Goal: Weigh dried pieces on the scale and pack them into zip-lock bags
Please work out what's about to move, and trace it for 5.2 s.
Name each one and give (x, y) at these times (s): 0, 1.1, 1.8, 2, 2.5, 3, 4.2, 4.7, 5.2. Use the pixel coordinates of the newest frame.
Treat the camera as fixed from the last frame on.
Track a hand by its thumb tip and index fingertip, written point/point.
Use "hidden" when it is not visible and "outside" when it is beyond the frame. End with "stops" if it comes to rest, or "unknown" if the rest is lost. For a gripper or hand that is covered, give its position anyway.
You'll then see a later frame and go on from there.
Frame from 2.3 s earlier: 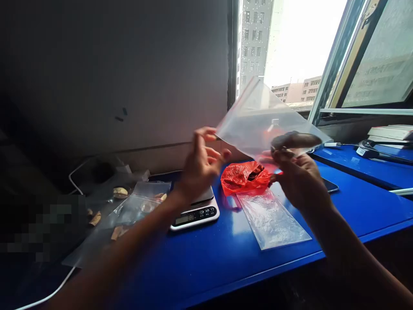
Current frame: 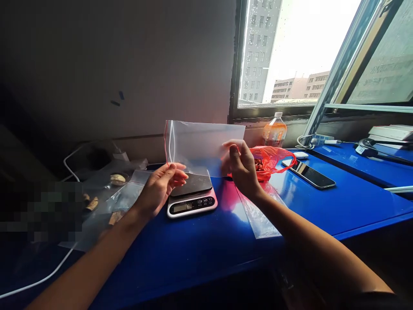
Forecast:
clear zip-lock bag: (203, 149) (205, 221) (206, 248) (208, 244) (194, 224) hidden (159, 201) (172, 210) (273, 214)
clear zip-lock bag: (121, 211) (121, 211) (121, 211) (121, 211) (121, 211) (121, 211) (121, 211) (121, 211) (125, 224)
left hand: (179, 164)/(185, 170) (185, 179)/(183, 186) (197, 191)/(196, 197) (196, 191)/(196, 196) (182, 175)/(186, 182) unknown
right hand: (230, 144)/(224, 146) (212, 176)/(205, 167) (205, 194)/(194, 182) (205, 195)/(195, 178) (202, 178)/(201, 171) (230, 156)/(233, 148) (192, 187)/(217, 192) (215, 162)/(211, 170) (265, 188)/(268, 185)

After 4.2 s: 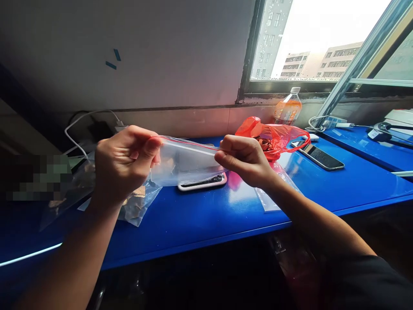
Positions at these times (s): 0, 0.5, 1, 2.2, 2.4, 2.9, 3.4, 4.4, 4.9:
clear zip-lock bag: (184, 164) (205, 169) (279, 191) (269, 180) stops
clear zip-lock bag: (134, 203) (134, 203) (135, 195) (173, 222) (172, 224) (173, 221) (171, 219) (189, 149) (314, 149)
left hand: (164, 142)/(164, 147) (163, 129)/(162, 137) (164, 167)/(167, 163) (199, 180)/(197, 187) (200, 181)/(196, 186) (200, 181)/(197, 187) (197, 182)/(194, 186) (149, 144)/(151, 144) (179, 162)/(181, 152)
right hand: (212, 155)/(235, 163) (246, 124)/(232, 138) (273, 166)/(276, 164) (196, 175)/(204, 168) (197, 182)/(201, 172) (200, 185)/(201, 173) (200, 175)/(205, 176) (202, 162)/(200, 164) (318, 161)/(317, 150)

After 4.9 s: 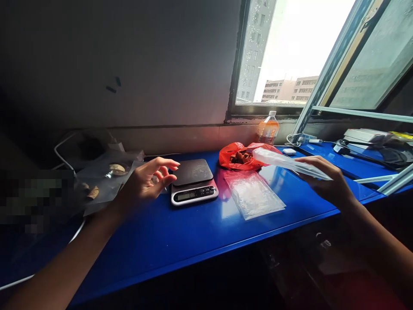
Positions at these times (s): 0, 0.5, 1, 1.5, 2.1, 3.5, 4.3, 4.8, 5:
clear zip-lock bag: (292, 164) (248, 147) (248, 138) (229, 144) (193, 155) (200, 237) (181, 204) (186, 223) (184, 206)
left hand: (177, 178)/(178, 168) (172, 177)/(173, 171) (173, 180)/(176, 176) (181, 183)/(184, 180) (166, 163)/(166, 170) (196, 189)/(193, 180) (168, 169)/(157, 170) (183, 178)/(185, 178) (175, 170)/(177, 171)
right hand: (297, 173)/(294, 164) (255, 139)/(250, 134) (255, 127)/(250, 127) unknown

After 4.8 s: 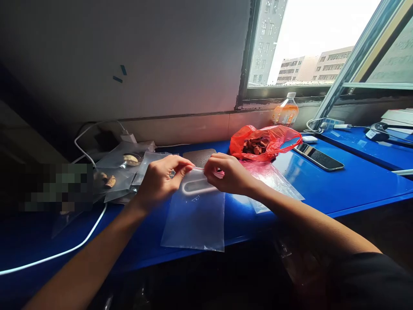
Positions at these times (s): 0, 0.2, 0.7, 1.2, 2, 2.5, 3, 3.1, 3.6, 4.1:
clear zip-lock bag: (196, 211) (193, 195) (171, 167) (260, 162) (272, 185) stops
clear zip-lock bag: (150, 165) (150, 165) (150, 165) (150, 165) (154, 171) (167, 168) (191, 163) (189, 168) (186, 173) (182, 182)
left hand: (191, 166)/(192, 167) (182, 159)/(184, 160) (146, 143)/(146, 140) (167, 138)/(169, 141) (162, 166)/(145, 172) unknown
right hand: (209, 173)/(210, 176) (213, 166)/(212, 169) (223, 146)/(221, 145) (281, 137)/(278, 147) (216, 158)/(218, 161) (209, 172)/(208, 166) (200, 183)/(204, 180) (199, 188)/(202, 185) (200, 185)/(205, 187) (200, 172)/(202, 168)

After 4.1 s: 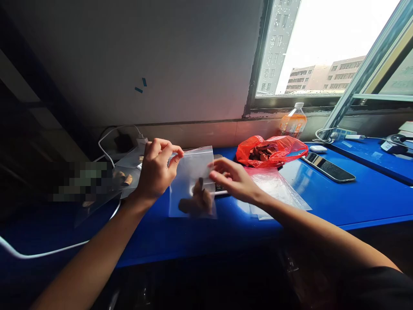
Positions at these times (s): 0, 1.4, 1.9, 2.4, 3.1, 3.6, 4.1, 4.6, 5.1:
clear zip-lock bag: (192, 183) (199, 131) (308, 151) (269, 134) (267, 121) (250, 115) (228, 150) (207, 188) (219, 220)
left hand: (181, 153)/(183, 155) (174, 113)/(173, 116) (256, 156)/(250, 139) (253, 128)/(252, 131) (226, 141)/(224, 142) (219, 154)/(217, 150) (202, 162)/(198, 168) (193, 151)/(197, 155) (217, 175)/(216, 182)
right hand: (208, 175)/(210, 172) (240, 176)/(236, 164) (312, 169)/(315, 164) (275, 132)/(276, 129) (274, 110)/(266, 111) (275, 107)/(272, 112) (265, 128)/(266, 129) (225, 157)/(229, 148) (221, 179)/(216, 166)

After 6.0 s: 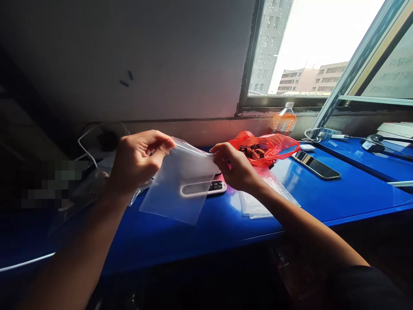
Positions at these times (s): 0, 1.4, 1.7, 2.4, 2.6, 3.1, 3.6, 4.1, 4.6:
clear zip-lock bag: (181, 181) (264, 192) (267, 191) stops
clear zip-lock bag: hidden (124, 162) (126, 162) (197, 190) (191, 200) (185, 210) (187, 222) (183, 227) (179, 226)
left hand: (178, 144)/(178, 148) (129, 150)/(120, 153) (132, 157)/(119, 142) (187, 174)/(187, 159) (190, 174)/(195, 169) (194, 178)/(195, 177) (198, 187)/(199, 188) (201, 190)/(199, 195) (193, 185)/(193, 185)
right hand: (216, 159)/(213, 156) (261, 164)/(267, 170) (261, 145)/(264, 145) (215, 171)/(211, 169) (209, 178)/(204, 175) (202, 185)/(197, 183) (199, 190)/(202, 189) (211, 190)/(205, 185) (198, 193)/(203, 193)

